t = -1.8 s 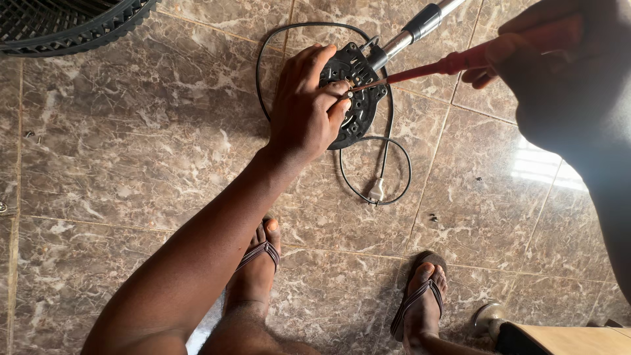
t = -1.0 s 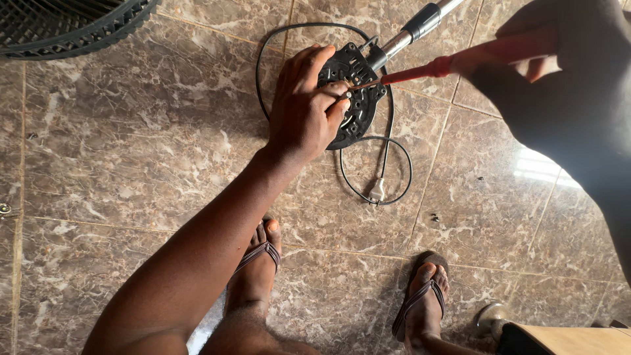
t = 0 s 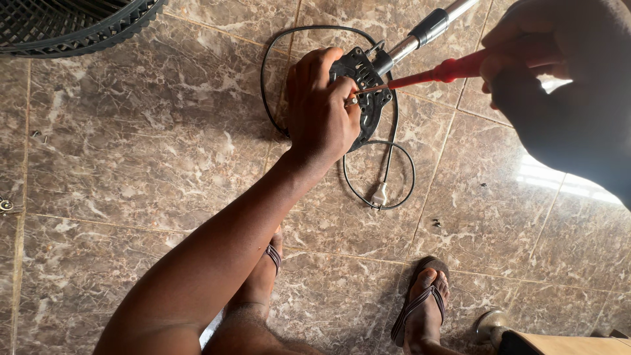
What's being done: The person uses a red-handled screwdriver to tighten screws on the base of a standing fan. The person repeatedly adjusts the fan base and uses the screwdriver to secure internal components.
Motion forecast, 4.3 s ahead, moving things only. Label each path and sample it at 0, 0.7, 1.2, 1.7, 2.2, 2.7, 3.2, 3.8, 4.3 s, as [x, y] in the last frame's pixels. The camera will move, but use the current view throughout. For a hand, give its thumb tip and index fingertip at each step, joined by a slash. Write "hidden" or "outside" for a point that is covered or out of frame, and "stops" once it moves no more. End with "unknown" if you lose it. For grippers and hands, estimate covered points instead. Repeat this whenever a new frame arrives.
red-handled screwdriver: [451, 70] [455, 62] [452, 64] [452, 66] [464, 70] [459, 70] [455, 71] [455, 71] [454, 61]
left hand: [351, 100]/[348, 95] [348, 100]/[344, 98] [347, 99]/[345, 97] [347, 101]/[346, 96] [345, 103]/[347, 89] [342, 101]/[347, 88] [345, 100]/[348, 89] [350, 92]/[345, 92] [351, 87]/[344, 90]
right hand: [491, 58]/[490, 57] [505, 45]/[497, 60] [500, 47]/[494, 64] [496, 49]/[496, 61] [512, 54]/[506, 59] [510, 58]/[515, 50] [504, 55]/[506, 54] [504, 62]/[496, 76] [508, 50]/[510, 56]

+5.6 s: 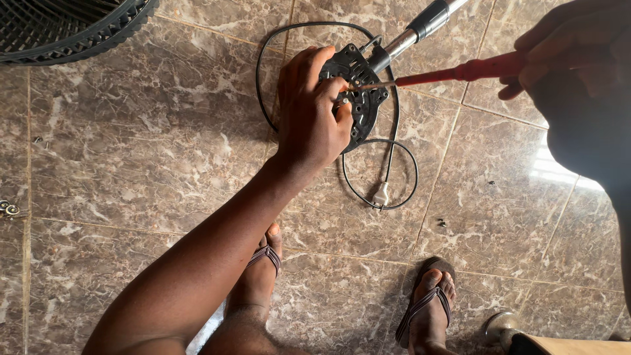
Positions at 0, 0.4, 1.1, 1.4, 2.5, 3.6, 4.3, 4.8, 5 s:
red-handled screwdriver: [471, 70] [471, 70] [463, 61] [463, 60] [423, 62] [380, 85] [394, 65] [386, 78] [388, 80]
left hand: [343, 104]/[341, 92] [345, 101]/[341, 99] [343, 101]/[339, 104] [341, 103]/[339, 102] [347, 101]/[341, 94] [351, 97]/[344, 97] [355, 94]/[346, 90] [353, 99]/[347, 97] [350, 99]/[346, 97]
right hand: [530, 67]/[530, 67] [530, 65]/[529, 62] [522, 47]/[530, 43] [524, 51]/[525, 54] [456, 65]/[465, 43] [395, 74]/[403, 62] [420, 77]/[425, 65] [419, 74]/[417, 54] [428, 73]/[422, 49]

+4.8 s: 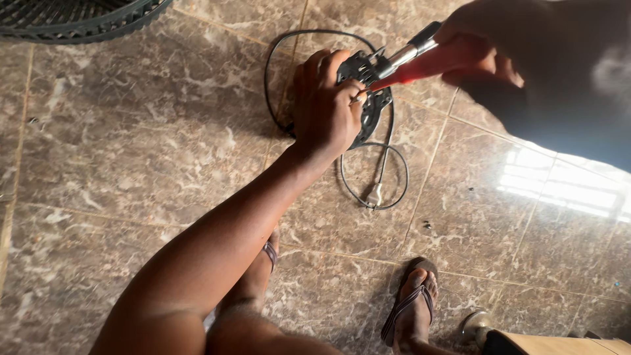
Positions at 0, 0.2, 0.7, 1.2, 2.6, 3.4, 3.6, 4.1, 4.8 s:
red-handled screwdriver: [409, 73] [410, 75] [420, 67] [476, 65] [463, 87] [455, 78] [462, 50] [446, 47] [398, 61]
black fan motor with metal pole and cord: [360, 99] [359, 98] [357, 95] [355, 115] [348, 98] [352, 97] [355, 81] [351, 75] [338, 89]
left hand: [361, 96]/[355, 94] [357, 96]/[353, 94] [357, 95]/[354, 89] [355, 106]/[365, 61] [338, 105]/[320, 54] [359, 105]/[328, 47] [355, 114]/[330, 48] [364, 103]/[337, 62] [350, 119]/[331, 97]
right hand: [441, 71]/[440, 52] [448, 70]/[444, 48] [423, 79]/[428, 50] [469, 62]/[491, 23] [480, 94]/[490, 99] [473, 67]/[482, 78] [478, 54]/[476, 58] [450, 50]/[463, 56] [418, 59]/[434, 79]

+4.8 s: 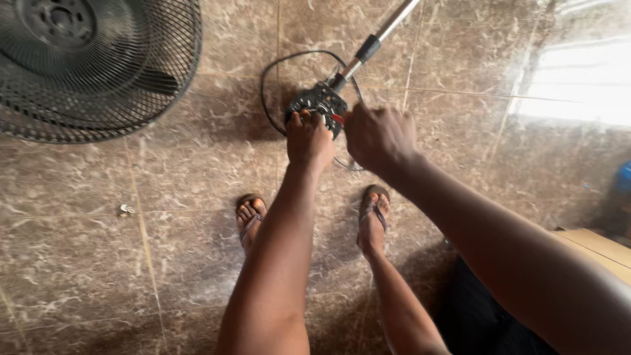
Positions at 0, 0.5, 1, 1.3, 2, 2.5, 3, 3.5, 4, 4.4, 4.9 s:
red-handled screwdriver: [339, 119] [335, 114] [348, 112] [346, 118] [351, 132] [355, 120] [340, 107] [339, 99] [337, 124] [349, 116] [335, 116]
left hand: [330, 131]/[315, 116] [323, 137]/[313, 109] [323, 141]/[312, 113] [323, 139]/[312, 112] [327, 141]/[314, 112] [326, 138]/[313, 111] stops
right hand: [350, 117]/[363, 126] [335, 116]/[353, 119] [347, 112]/[358, 110] [353, 129]/[348, 115] [351, 142]/[362, 136] [363, 114]/[376, 126] [354, 94]/[361, 101] [348, 79]/[363, 62] [336, 123]/[342, 110] [354, 113]/[365, 100] [335, 119]/[334, 97]

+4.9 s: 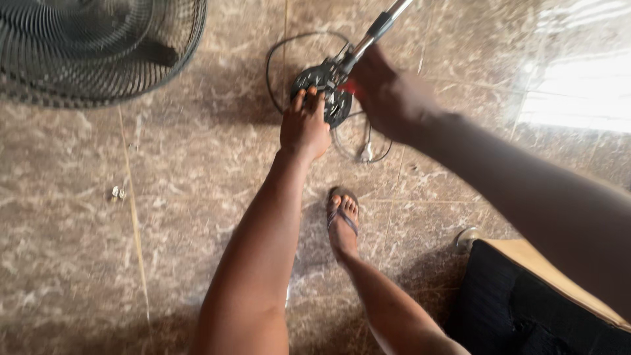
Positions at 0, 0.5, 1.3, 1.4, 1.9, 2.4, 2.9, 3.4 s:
red-handled screwdriver: [349, 87] [343, 84] [360, 80] [356, 83] [355, 84] [363, 75] [351, 75] [358, 88]
left hand: [326, 126]/[319, 93] [315, 126]/[315, 92] [321, 119]/[316, 93] [320, 119]/[315, 92] [319, 114]/[318, 89] [315, 113]/[316, 85] [317, 114]/[314, 84] [317, 119]/[313, 84]
right hand: [348, 90]/[349, 65] [351, 85]/[359, 63] [363, 69]/[385, 65] [366, 71]/[387, 79] [364, 76]/[378, 77] [368, 76]/[382, 56] [355, 64]/[387, 74] [364, 86]/[405, 106]

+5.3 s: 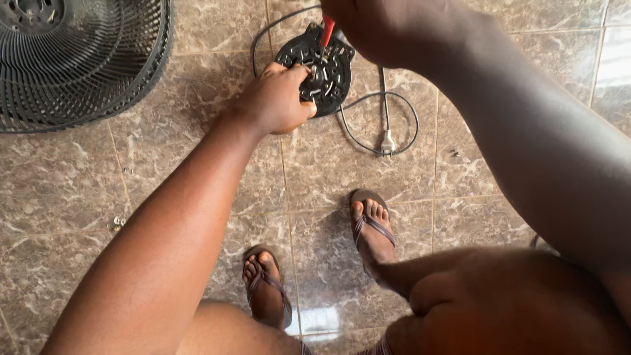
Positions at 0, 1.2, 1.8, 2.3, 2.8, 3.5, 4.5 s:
red-handled screwdriver: [328, 26] [325, 26] [332, 19] [326, 26] [324, 36] [311, 47] [321, 51]
black fan motor with metal pole and cord: [315, 73] [308, 79] [314, 87] [313, 97] [314, 104] [317, 100] [331, 102]
left hand: [309, 113]/[301, 78] [290, 60]/[279, 36] [335, 45]/[315, 37] [320, 63]/[314, 44] [317, 68]/[316, 29] [320, 63]/[321, 33] [331, 64]/[328, 41]
right hand: [333, 4]/[348, 8] outside/[334, 0] outside [323, 14]/outside [321, 24]/outside [302, 25]/[315, 4] [320, 28]/[339, 17]

